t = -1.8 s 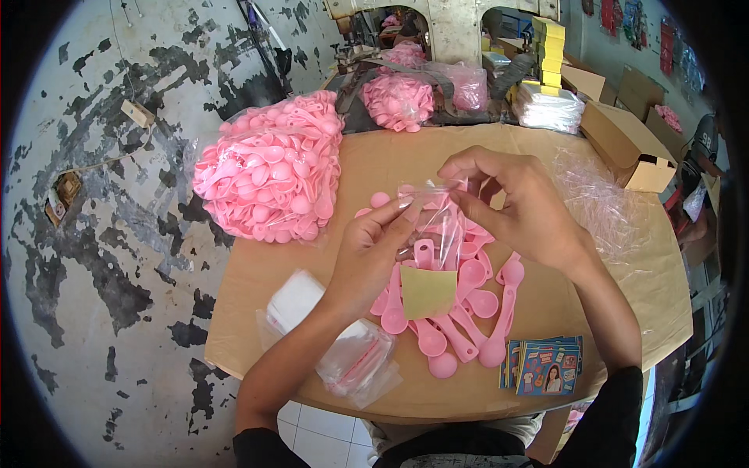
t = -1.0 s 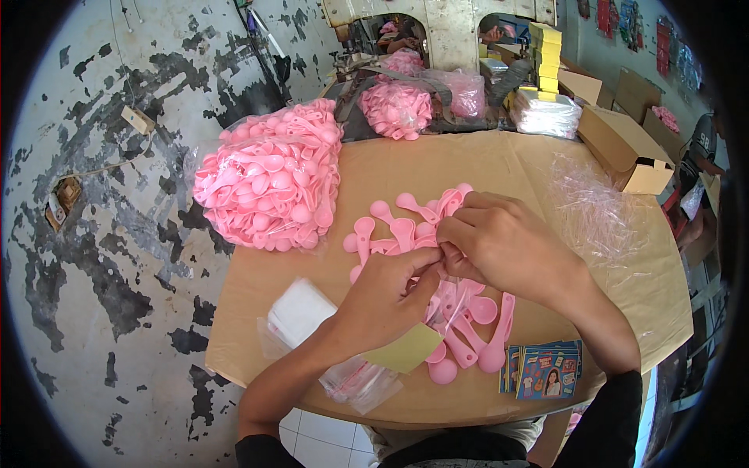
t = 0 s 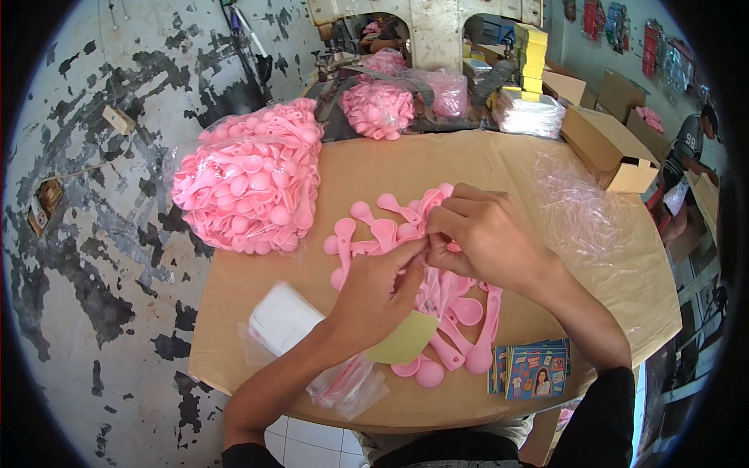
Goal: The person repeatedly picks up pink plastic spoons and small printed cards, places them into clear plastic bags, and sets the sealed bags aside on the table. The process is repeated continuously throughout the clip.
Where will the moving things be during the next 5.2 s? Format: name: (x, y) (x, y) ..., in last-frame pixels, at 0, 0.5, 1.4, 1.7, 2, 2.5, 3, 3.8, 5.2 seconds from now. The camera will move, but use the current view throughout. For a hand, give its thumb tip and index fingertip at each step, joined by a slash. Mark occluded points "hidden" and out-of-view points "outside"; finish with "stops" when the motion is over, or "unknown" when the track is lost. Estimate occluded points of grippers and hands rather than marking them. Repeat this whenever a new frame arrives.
clear bag with card and pink spoon: (415, 307) (418, 274) (414, 265) (415, 262) (422, 262) (415, 274) (418, 273) (431, 265) hidden
left hand: (416, 259)/(428, 243) (393, 219)/(415, 209) (401, 221)/(418, 218) (397, 217)/(415, 212) (415, 233)/(429, 227) (401, 221)/(421, 217) (398, 235)/(415, 226) (416, 267)/(399, 248) (279, 324)/(304, 288)
right hand: (438, 246)/(443, 231) (571, 180)/(561, 174) (428, 241)/(418, 230) (431, 226)/(420, 227) (439, 211)/(428, 221) (430, 251)/(416, 241) (455, 235)/(430, 230) (450, 243)/(443, 233) (329, 315)/(338, 310)

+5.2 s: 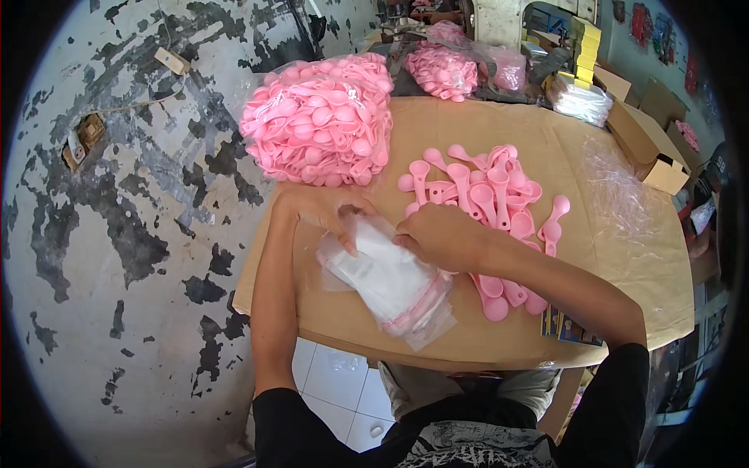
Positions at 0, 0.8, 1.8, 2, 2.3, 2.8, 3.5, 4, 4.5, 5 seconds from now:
clear plastic bag: (380, 263) (506, 174) (441, 151) (441, 155) (432, 154) (422, 162) (429, 166) (431, 162) (432, 160) (438, 164)
blue printed card with yellow back: (576, 328) (573, 316) (515, 170) (517, 175) (506, 176) (522, 169) (508, 175) (517, 171) (505, 181) (506, 186)
left hand: (348, 254)/(373, 223) (522, 154)/(537, 162) (460, 149)/(457, 149) (459, 151)/(455, 150) (471, 153)/(462, 150) (457, 149)/(449, 148) (461, 153)/(456, 150) (468, 153)/(455, 149) (470, 153)/(456, 147) (474, 160)/(467, 154)
right hand: (404, 244)/(411, 243) (584, 311)/(588, 297) (525, 163)/(515, 171) (529, 170)/(517, 172) (520, 176)/(510, 175) (533, 165)/(520, 164) (523, 176)/(516, 174) (529, 170)/(519, 167) (522, 182)/(511, 181) (521, 187)/(512, 189)

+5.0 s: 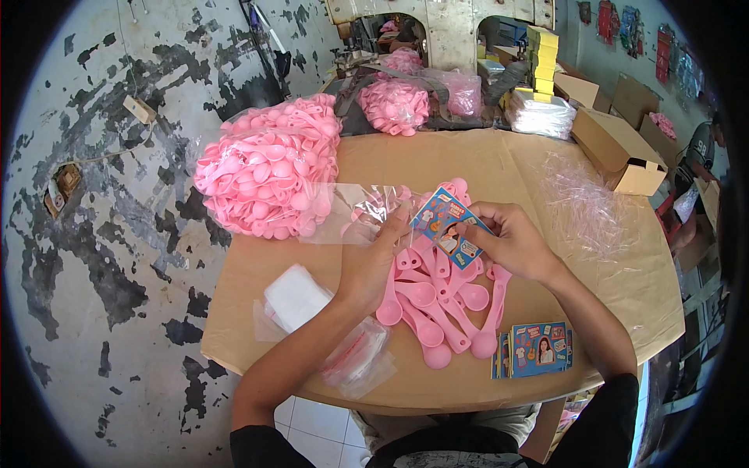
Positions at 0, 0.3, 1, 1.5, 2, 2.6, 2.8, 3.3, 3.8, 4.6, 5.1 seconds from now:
clear plastic bag: (369, 215) (367, 216) (386, 206) (401, 228) (405, 234) (421, 237) (425, 243) (416, 230) (429, 265) (418, 235) (383, 194)
blue printed card with yellow back: (451, 227) (453, 217) (450, 237) (437, 239) (434, 243) (429, 239) (424, 242) (427, 231) (405, 264) (376, 228) (339, 201)
left hand: (404, 209)/(403, 199) (397, 205)/(403, 195) (412, 217)/(422, 208) (404, 207)/(421, 182) (407, 217)/(423, 186) (413, 224)/(410, 187) (441, 257)/(425, 186) (423, 230)/(416, 183) (444, 302)/(450, 227) (419, 256)/(414, 203) (381, 215)/(362, 165)
right hand: (462, 230)/(454, 231) (465, 220)/(458, 223) (457, 236)/(449, 239) (451, 245)/(440, 240) (448, 249)/(439, 243) (451, 244)/(448, 241) (448, 243)/(449, 249) (453, 236)/(438, 236) (447, 260)/(446, 266) (447, 255)/(454, 238) (514, 185)/(501, 181)

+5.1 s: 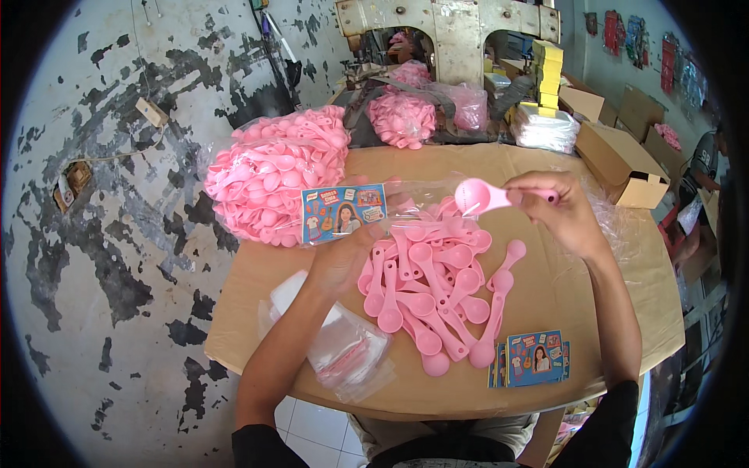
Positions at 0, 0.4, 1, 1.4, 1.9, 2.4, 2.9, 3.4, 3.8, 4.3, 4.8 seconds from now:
clear plastic bag: (386, 207) (410, 238) (491, 225) (474, 269) (453, 277) (467, 260) (460, 241) (470, 239) (483, 247) (463, 248) (479, 245)
blue printed card with yellow back: (344, 213) (378, 234) (493, 257) (470, 309) (442, 306) (465, 292) (453, 271) (472, 261) (482, 255) (460, 257) (476, 255)
pink plastic spoon: (497, 197) (458, 248) (474, 236) (456, 266) (445, 266) (447, 249) (444, 231) (457, 211) (459, 201) (465, 202) (465, 206)
thin clear adhesive backing strip: hidden hidden hidden hidden (468, 214) (509, 184) hidden hidden hidden hidden hidden
left hand: (384, 227)/(368, 179) (419, 259)/(404, 186) (499, 265)/(501, 222) (472, 278)/(490, 259) (454, 228)/(465, 224) (449, 205)/(470, 205) (449, 183)/(464, 184) (451, 191)/(467, 191) (456, 194)/(470, 187) (451, 213)/(461, 210) (465, 246)/(469, 209)
right hand: (512, 200)/(500, 196) (498, 242)/(487, 236) (516, 169)/(507, 161) (500, 213)/(486, 186) (484, 228)/(479, 203) (553, 166)/(552, 168) (548, 183)/(534, 155) (476, 212)/(464, 199) (496, 199)/(483, 190) (515, 223)/(498, 229) (512, 220)/(509, 201)

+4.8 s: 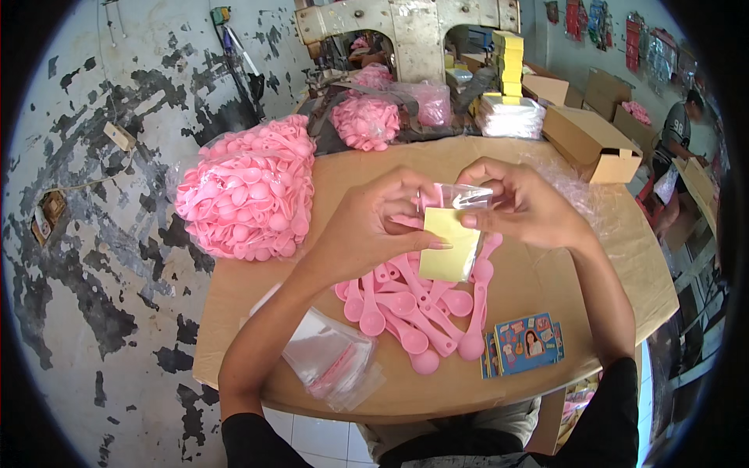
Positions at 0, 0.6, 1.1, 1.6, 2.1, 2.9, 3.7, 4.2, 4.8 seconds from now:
clear plastic bag: hidden (309, 341) (311, 339) (317, 323) (431, 247) (360, 223) (319, 219) (345, 219) (336, 217)
blue printed card with yellow back: (525, 343) (525, 343) (525, 343) (525, 343) (525, 343) (441, 209) (407, 215) (415, 215) (408, 226)
left hand: (437, 236)/(437, 199) (309, 298)/(320, 278) (274, 311)/(286, 283) (272, 316)/(289, 279) (436, 237)/(450, 223) (375, 217)/(380, 205) (357, 212)/(353, 209) (351, 210)/(349, 201) (357, 216)/(354, 210)
right hand: (483, 205)/(478, 187) (667, 352)/(670, 338) (322, 329)/(333, 313) (339, 299)/(346, 299) (485, 283)/(472, 271) (452, 215)/(451, 222) (420, 225)/(412, 225) (424, 222)/(417, 223) (419, 234)/(413, 237)

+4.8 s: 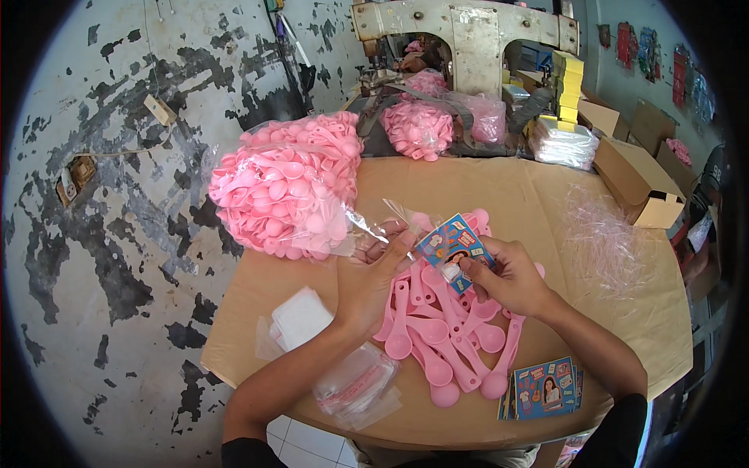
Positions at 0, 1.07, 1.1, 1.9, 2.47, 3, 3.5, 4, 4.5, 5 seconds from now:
clear plastic bag: (380, 232) (388, 237) (389, 237) (405, 255) (420, 256) (414, 250) (395, 233) (430, 263) (474, 272) (442, 296)
blue printed card with yellow back: (454, 252) (456, 255) (453, 263) (439, 271) (398, 253) (393, 249) (377, 236) (405, 263) (471, 281) (445, 331)
pink plastic spoon: hidden hidden hidden hidden hidden (514, 234) (505, 223) (480, 274) (478, 288) (432, 297)
left hand: (404, 234)/(400, 225) (411, 232)/(416, 221) (412, 234)/(416, 222) (409, 238)/(429, 213) (427, 266)/(408, 213) (426, 268)/(411, 214) (412, 245)/(392, 199) (439, 282)/(416, 215) (472, 320)/(461, 233) (446, 284)/(472, 261)
right hand: (465, 262)/(458, 264) (466, 267)/(457, 268) (464, 272)/(456, 272) (454, 282)/(453, 281) (504, 300)/(495, 286) (516, 246)/(512, 234) (515, 231)/(508, 213) (509, 275)/(498, 257) (483, 239)/(484, 234) (463, 238)/(450, 213)

